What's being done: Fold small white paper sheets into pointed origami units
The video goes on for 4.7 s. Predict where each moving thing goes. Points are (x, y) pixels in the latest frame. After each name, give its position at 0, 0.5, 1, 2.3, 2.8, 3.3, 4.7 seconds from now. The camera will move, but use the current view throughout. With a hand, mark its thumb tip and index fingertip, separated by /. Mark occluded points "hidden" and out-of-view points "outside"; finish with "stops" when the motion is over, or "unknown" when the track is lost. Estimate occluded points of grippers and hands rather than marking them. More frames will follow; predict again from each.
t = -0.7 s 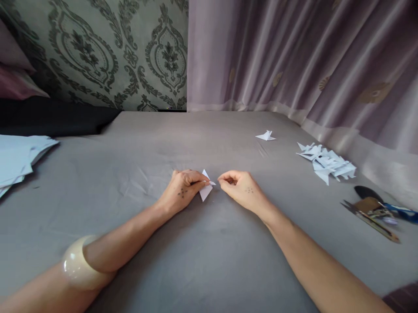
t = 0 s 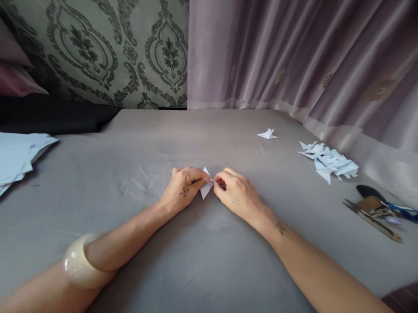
white folded paper origami unit: (206, 184) (203, 179) (210, 177) (208, 184) (210, 180) (211, 180) (214, 180)
left hand: (208, 179)/(212, 183) (201, 179)/(197, 182) (199, 175)/(199, 177) (207, 176)/(211, 179) (198, 169)/(201, 170) (206, 176)/(213, 172) (213, 173)/(217, 171)
right hand: (218, 183)/(217, 186) (223, 183)/(219, 187) (229, 177)/(222, 176) (216, 187)/(215, 194) (215, 184)/(216, 185) (220, 181)/(219, 179) (226, 182)/(220, 180)

